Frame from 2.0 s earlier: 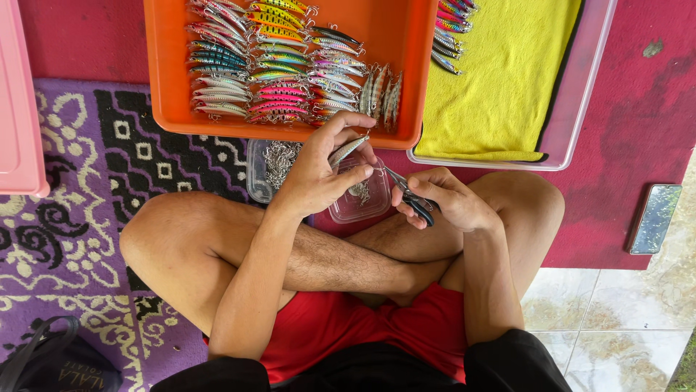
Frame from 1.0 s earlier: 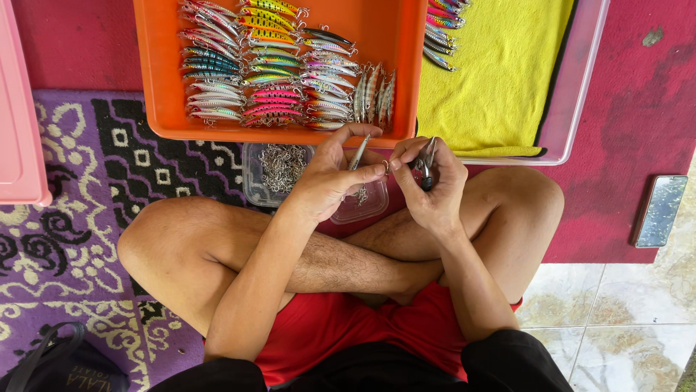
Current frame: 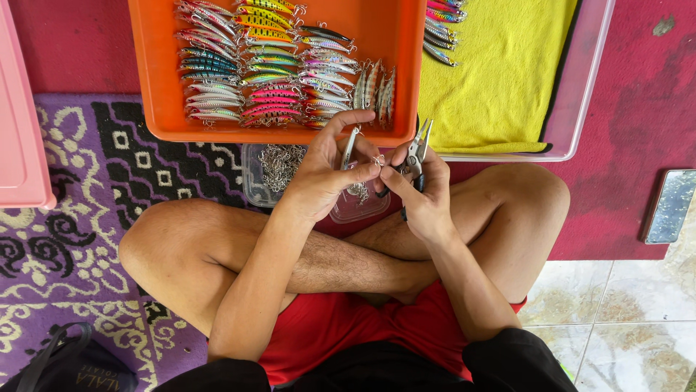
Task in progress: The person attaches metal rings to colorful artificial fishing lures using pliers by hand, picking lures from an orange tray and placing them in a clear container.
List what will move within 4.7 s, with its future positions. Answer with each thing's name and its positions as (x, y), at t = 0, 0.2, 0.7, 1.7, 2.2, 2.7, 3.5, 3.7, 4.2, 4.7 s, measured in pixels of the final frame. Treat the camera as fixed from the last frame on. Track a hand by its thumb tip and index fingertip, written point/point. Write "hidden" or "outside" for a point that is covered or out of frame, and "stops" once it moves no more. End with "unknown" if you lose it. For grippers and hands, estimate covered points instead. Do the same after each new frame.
silver fishing lure with black back: (349, 148) (352, 150) (351, 141) (329, 137) (347, 135) (364, 133) stops
black-handled pliers: (414, 162) (419, 162) (409, 159) (366, 175) (390, 164) (381, 172) (378, 174) (378, 174) (385, 177) (380, 186)
small metal ring: (380, 160) (382, 162) (375, 154) (363, 142) (392, 125) (375, 141) (371, 142) stops
left hand: (385, 173)/(374, 114) (390, 173)/(378, 114) (382, 158)/(366, 113) (363, 147)/(350, 120) (355, 157)/(368, 134) (375, 164)/(367, 133) (370, 159)/(373, 137) (367, 157)/(370, 138) stops
right hand: (383, 170)/(395, 166) (385, 167)/(400, 166) (397, 161)/(388, 165) (369, 174)/(341, 190) (400, 151)/(376, 171) (386, 161)/(365, 188) (384, 161)/(362, 188) (383, 162)/(363, 190) (390, 164)/(381, 197) (384, 164)/(368, 194)

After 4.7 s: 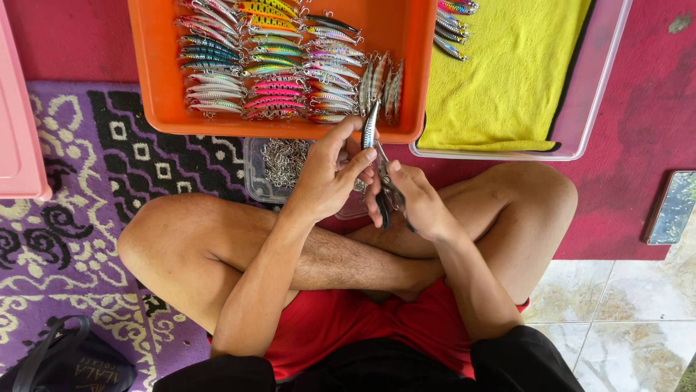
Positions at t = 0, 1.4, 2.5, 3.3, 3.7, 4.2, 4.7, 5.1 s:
silver fishing lure with black back: (370, 126) (368, 120) (366, 122) (369, 121) (371, 120) (338, 101) (344, 109) (325, 14)
black-handled pliers: (387, 183) (388, 163) (384, 162) (384, 170) (392, 185) (386, 157) (398, 156) (390, 159)
left hand: (372, 151)/(376, 134) (373, 146)/(379, 125) (370, 145)/(375, 126) (370, 144)/(370, 121) (377, 148)/(382, 123) (342, 124)/(338, 105) (346, 136)/(334, 98) (311, 18)/(324, 12)
right hand: (392, 160)/(375, 191) (388, 153)/(384, 181) (383, 160)/(385, 173) (385, 155)/(372, 193) (398, 156)/(379, 193) (388, 152)/(382, 177) (397, 149)/(392, 182) (391, 154)/(377, 181)

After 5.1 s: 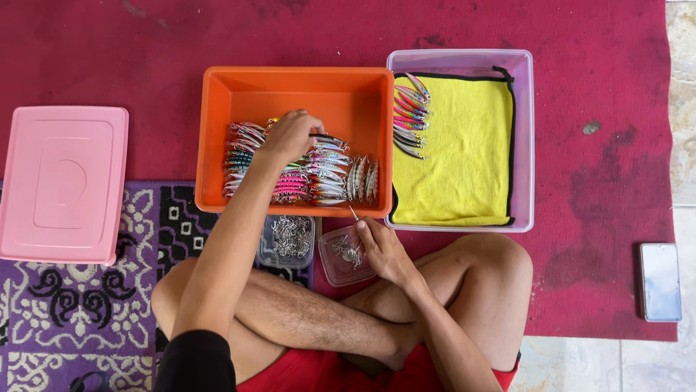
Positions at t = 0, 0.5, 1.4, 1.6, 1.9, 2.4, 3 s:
silver fishing lure with black back: (321, 136) (328, 130) (332, 126) (334, 130) (335, 126) (336, 125) (333, 130)
left hand: (312, 139)/(320, 135) (322, 132)/(328, 126) (326, 132)/(332, 127) (327, 135)/(333, 129) (325, 131)/(335, 125) (327, 131)/(337, 124) (325, 135)/(331, 131)

